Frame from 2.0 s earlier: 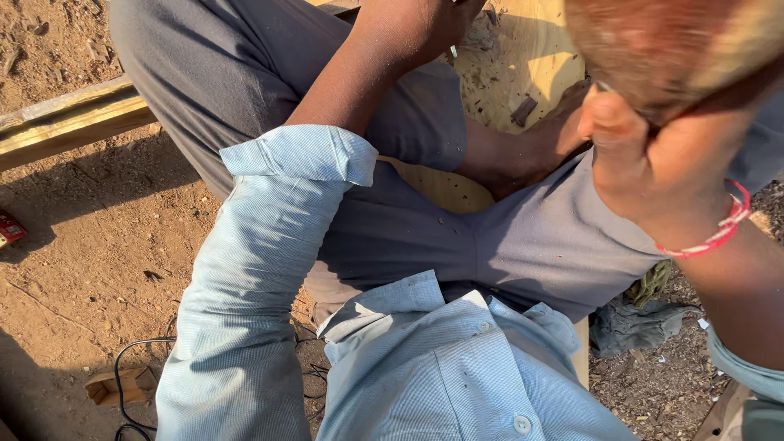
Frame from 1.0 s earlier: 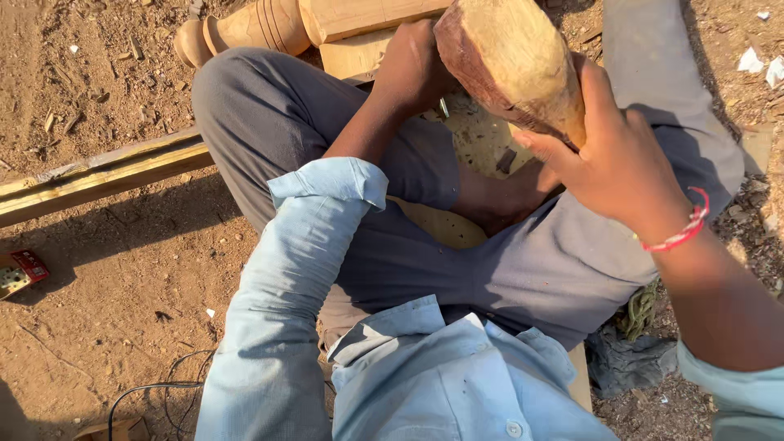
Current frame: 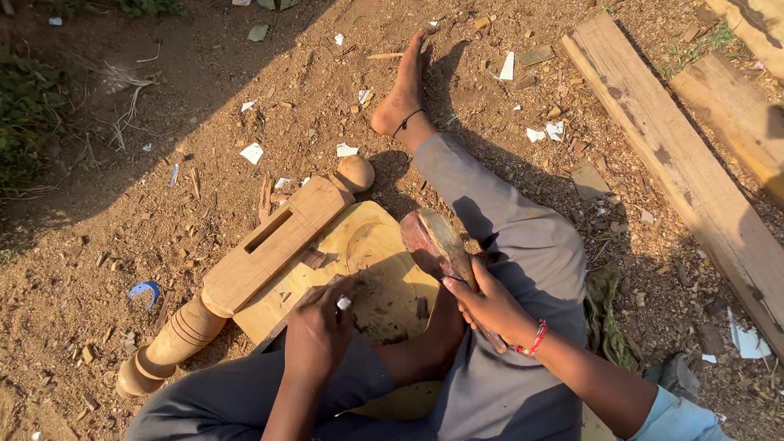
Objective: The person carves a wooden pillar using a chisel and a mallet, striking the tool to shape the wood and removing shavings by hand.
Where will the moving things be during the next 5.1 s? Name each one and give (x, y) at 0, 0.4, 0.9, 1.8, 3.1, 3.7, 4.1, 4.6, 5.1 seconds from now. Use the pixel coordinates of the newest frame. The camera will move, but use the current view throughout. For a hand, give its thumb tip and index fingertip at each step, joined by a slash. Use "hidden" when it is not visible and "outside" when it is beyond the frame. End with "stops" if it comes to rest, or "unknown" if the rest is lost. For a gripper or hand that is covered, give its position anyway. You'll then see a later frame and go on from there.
wooden mallet: (439, 251) (388, 248) (353, 264) (376, 237) (354, 269) (346, 281) (399, 266) (359, 286) (364, 275)
metal chisel: (343, 305) (346, 287) (337, 291) (346, 277) (328, 299) (321, 300) (345, 276) (328, 301) (338, 285)
left hand: (347, 304)/(349, 279) (350, 293)/(350, 274) (349, 289)/(344, 276) (355, 283)/(352, 270) (340, 292)/(336, 275) stops
right hand: (446, 284)/(451, 273) (429, 310)/(423, 244) (409, 323)/(412, 244) (419, 320)/(430, 271) (402, 331)/(417, 277) (390, 311)/(402, 255) (392, 324)/(397, 271) (398, 320)/(409, 279) (388, 321)/(395, 278)

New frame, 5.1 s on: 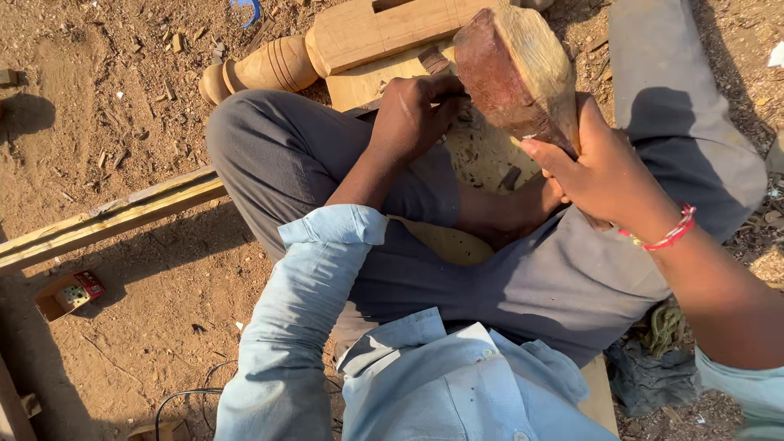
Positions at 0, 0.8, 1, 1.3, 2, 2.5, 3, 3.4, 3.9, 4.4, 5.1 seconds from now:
wooden mallet: (517, 80) (595, 126) (620, 124) (610, 136) (598, 149) (587, 151) (592, 156) (606, 155) (623, 142) (617, 133) (618, 132)
metal chisel: (459, 94) (506, 61) (457, 45) (484, 82) (471, 113) (484, 93) (450, 57) (499, 56) (483, 23) (495, 4) (477, 17)
long wooden plank: (135, 208) (135, 208) (135, 208) (135, 208) (135, 243) (156, 218) (175, 211) stops
left hand: (455, 102)/(459, 87) (496, 81)/(495, 61) (500, 13)/(467, 17) (461, 93)/(462, 86) (455, 120)/(455, 114) (488, 102)/(467, 100) (480, 12)/(490, 40) (527, 54)/(498, 85) (513, 3)/(503, 48) (511, 11)/(502, 13) outside/(513, 29)
right hand: (517, 144)/(544, 104) (583, 163)/(585, 158) (608, 153)/(595, 157) (604, 156)/(584, 163) (595, 166)/(577, 175) (583, 166)/(568, 177) (592, 177)/(575, 189) (613, 179)/(580, 190) (636, 171)/(588, 179) (638, 159)/(588, 176) (638, 157)/(589, 170)

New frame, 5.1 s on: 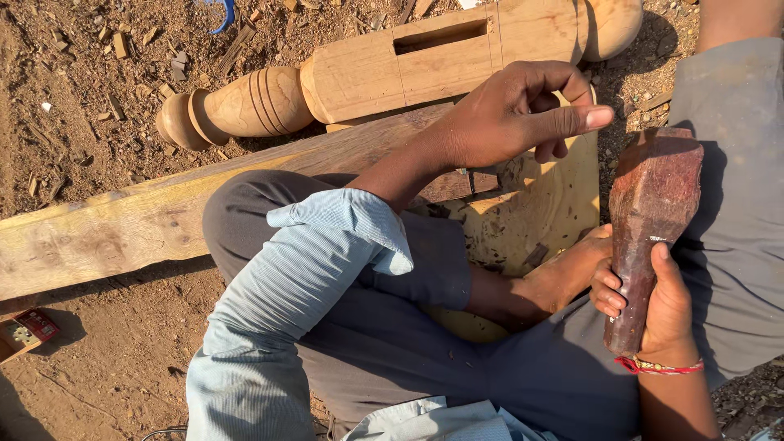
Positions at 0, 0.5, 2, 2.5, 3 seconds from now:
wooden mallet: (652, 208) (652, 208) (651, 231) (617, 259) (566, 228)
metal chisel: (539, 108) (550, 108) (470, 151) (512, 143) hidden
left hand: (599, 111)/(578, 123) (599, 129)/(561, 147) (515, 176)/(494, 170) (521, 161)/(512, 161) (521, 163)/(515, 152)
right hand: (669, 245)/(612, 237) (670, 247)/(610, 233) (649, 272)/(617, 264) (573, 336)/(612, 292) (579, 320)/(614, 291)

